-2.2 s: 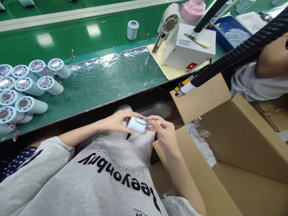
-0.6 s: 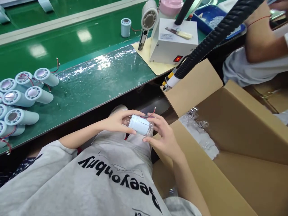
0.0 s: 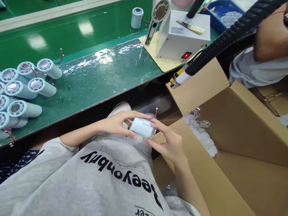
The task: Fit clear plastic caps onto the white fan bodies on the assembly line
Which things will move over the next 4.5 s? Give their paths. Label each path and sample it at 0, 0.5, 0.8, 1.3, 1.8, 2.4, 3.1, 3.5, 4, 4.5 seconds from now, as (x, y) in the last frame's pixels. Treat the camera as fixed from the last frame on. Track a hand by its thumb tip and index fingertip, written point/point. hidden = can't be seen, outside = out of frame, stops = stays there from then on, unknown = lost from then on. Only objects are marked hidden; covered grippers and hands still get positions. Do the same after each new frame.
white fan body with wires: (142, 127) (142, 131) (141, 131) (142, 132) (140, 131) (140, 132) (139, 130) (141, 133) stops
clear plastic cap: (148, 130) (148, 133) (148, 133) (149, 133) (148, 132) (147, 134) (145, 133) (146, 136) stops
left hand: (139, 140)/(154, 119) (135, 143)/(154, 121) (135, 143)/(154, 122) (135, 144)/(153, 123) (134, 143)/(151, 123) (133, 143)/(148, 126) (135, 142)/(147, 121) (132, 144)/(147, 120) (133, 145)/(146, 122) (133, 138)/(142, 124)
right hand: (146, 136)/(149, 124) (148, 138)/(149, 129) (145, 140)/(148, 128) (143, 144)/(148, 125) (148, 138)/(145, 125) (152, 128)/(140, 130) (141, 141)/(143, 129) (141, 143)/(141, 128) (142, 150)/(149, 123) (139, 146)/(144, 129)

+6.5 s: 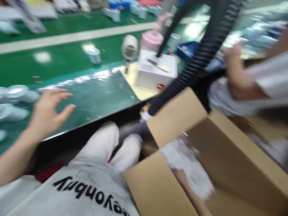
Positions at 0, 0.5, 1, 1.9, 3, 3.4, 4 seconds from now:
white fan body with wires: hidden outside (24, 152) (69, 169) (74, 173) (78, 173) (80, 174)
clear plastic cap: hidden hidden (125, 158) (97, 160) (99, 167) (100, 168) (99, 171)
left hand: (79, 103)/(78, 96) (13, 120)/(6, 118) (52, 129)/(65, 132) (86, 171)/(101, 145) (81, 182)/(99, 155) (81, 184)/(98, 157) (80, 184)/(97, 158)

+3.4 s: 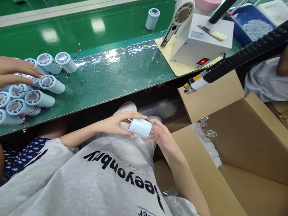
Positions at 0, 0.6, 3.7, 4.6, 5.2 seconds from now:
white fan body with wires: (140, 127) (141, 129) (135, 18) stops
white fan body with wires: (66, 62) (66, 62) (118, 110) (141, 119) (142, 121)
clear plastic cap: (148, 130) (149, 131) (135, 23) stops
left hand: (136, 139)/(149, 120) (135, 140)/(149, 120) (127, 98)/(127, 107) (140, 131)/(148, 114) (139, 133)/(150, 114)
right hand: (152, 124)/(146, 125) (149, 117)/(138, 132) unknown

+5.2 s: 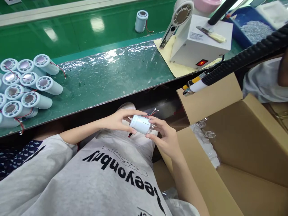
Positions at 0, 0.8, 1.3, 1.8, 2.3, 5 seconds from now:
white fan body with wires: (140, 124) (141, 126) (143, 129) (144, 128) (144, 129) (139, 23)
white fan body with wires: hidden (63, 74) (63, 74) (63, 74) (63, 74) (103, 102)
clear plastic cap: (148, 127) (149, 129) (150, 131) (151, 131) (150, 131) (139, 27)
left hand: (137, 135)/(148, 116) (137, 139)/(150, 119) (136, 140)/(152, 121) (138, 139)/(151, 120) (137, 140)/(151, 116) (109, 89)/(114, 99)
right hand: (144, 134)/(147, 123) (151, 126)/(148, 121) (155, 120)/(147, 126) (154, 118)/(141, 135) (145, 140)/(146, 123) (169, 127)/(164, 115)

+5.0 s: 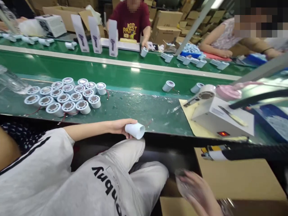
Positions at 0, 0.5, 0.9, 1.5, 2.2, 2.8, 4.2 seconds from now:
white fan body with wires: (135, 130) (144, 155) (152, 157) (154, 163) (153, 167) stops
clear plastic cap: (185, 183) (163, 162) (157, 167) (157, 168) (157, 173) stops
left hand: (140, 121)/(137, 128) (152, 152)/(148, 156) (152, 171)/(157, 153) (148, 171)/(160, 160) (145, 176)/(163, 164) (145, 177)/(163, 166) (147, 176)/(161, 160)
right hand: (182, 182)/(179, 167) (162, 167)/(155, 154) (157, 164)/(156, 170) (166, 167)/(163, 172) (150, 180)/(158, 167) (158, 176)/(159, 166) (149, 185)/(160, 165)

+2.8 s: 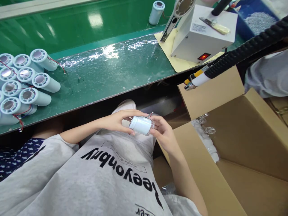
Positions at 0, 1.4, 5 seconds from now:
white fan body with wires: (141, 125) (141, 124) (143, 5)
white fan body with wires: (44, 59) (44, 59) (125, 118)
clear plastic cap: (149, 127) (148, 127) (143, 10)
left hand: (137, 136)/(151, 117) (137, 134)/(147, 114) (133, 109)/(131, 116)
right hand: (148, 129)/(148, 120) (142, 140)/(148, 118) (148, 129)/(151, 119)

